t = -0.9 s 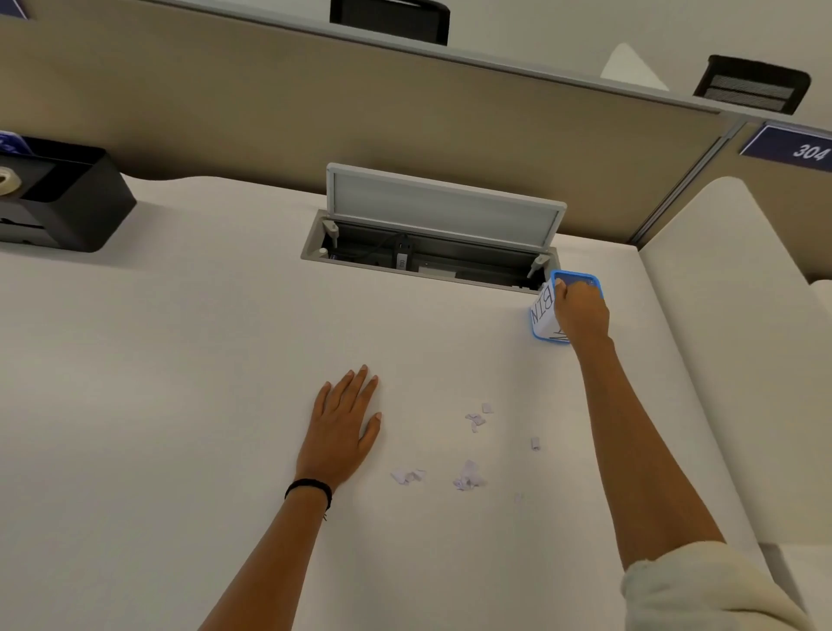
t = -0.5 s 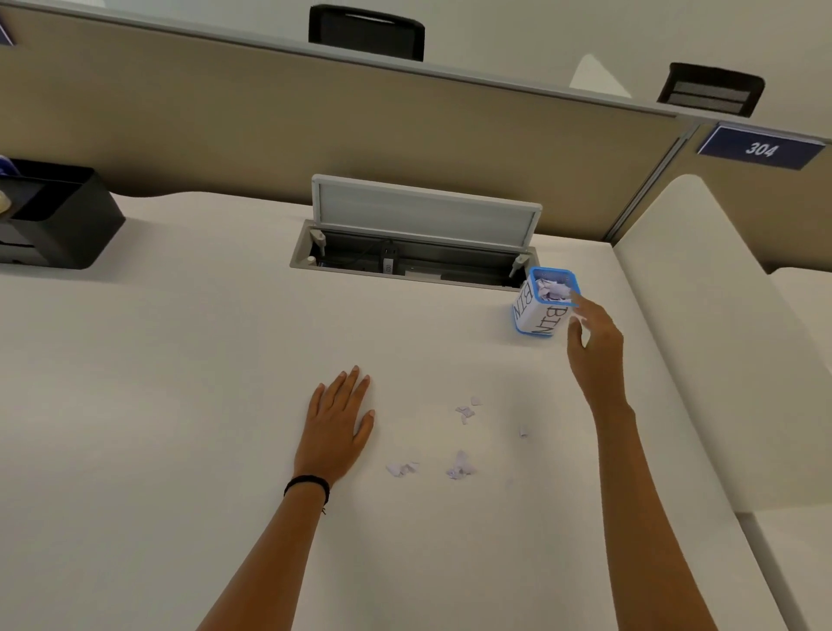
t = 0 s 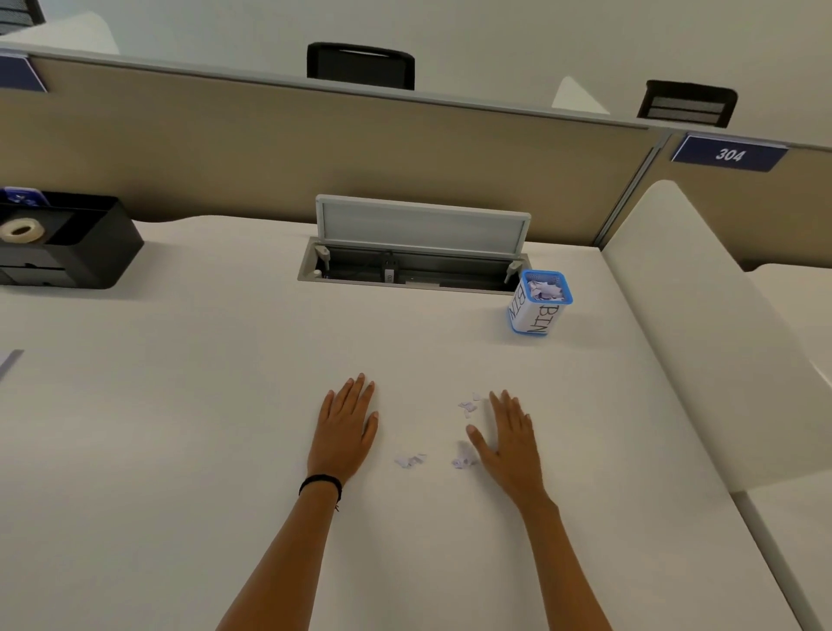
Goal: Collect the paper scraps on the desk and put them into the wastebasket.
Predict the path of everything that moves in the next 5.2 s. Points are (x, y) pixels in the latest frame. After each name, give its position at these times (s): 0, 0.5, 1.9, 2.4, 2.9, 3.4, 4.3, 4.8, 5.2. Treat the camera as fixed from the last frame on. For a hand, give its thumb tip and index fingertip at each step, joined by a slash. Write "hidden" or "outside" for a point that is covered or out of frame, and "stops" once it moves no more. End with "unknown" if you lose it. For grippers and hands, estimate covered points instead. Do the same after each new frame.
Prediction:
bunch of pale purple paper scraps: (458, 453) hidden hidden (464, 491) (554, 385) (555, 278) (547, 287) stops
left hand: (372, 412)/(368, 383) (370, 418)/(366, 387) (358, 429)/(361, 398) stops
right hand: (473, 430)/(492, 393) (398, 461)/(403, 417) (442, 506)/(436, 459) (479, 514)/(463, 497) (544, 387)/(537, 380) (544, 276)/(549, 272) (519, 416)/(516, 394) (450, 500)/(452, 475) (468, 514)/(456, 506)

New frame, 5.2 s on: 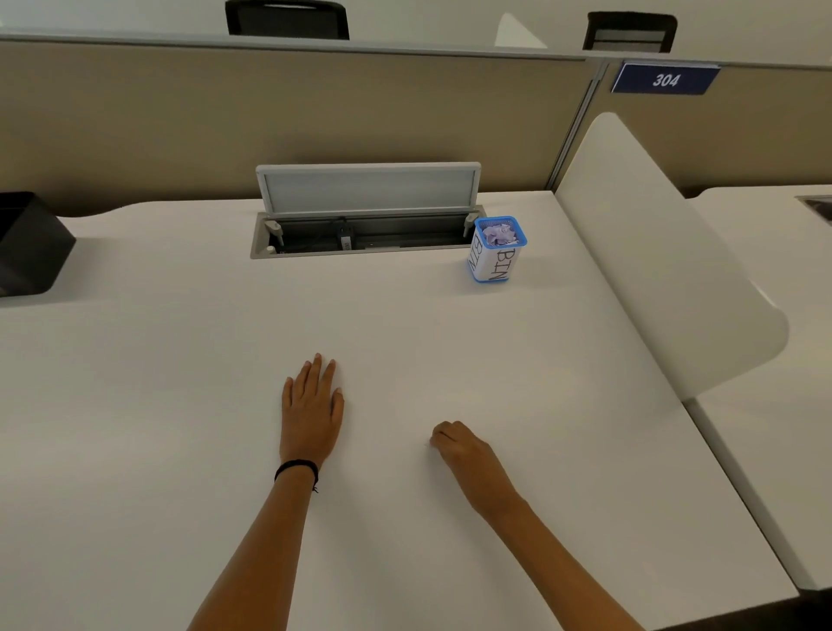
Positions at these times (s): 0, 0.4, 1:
right hand: (447, 457)/(435, 451) (492, 391)/(484, 392) (519, 231)/(520, 229)

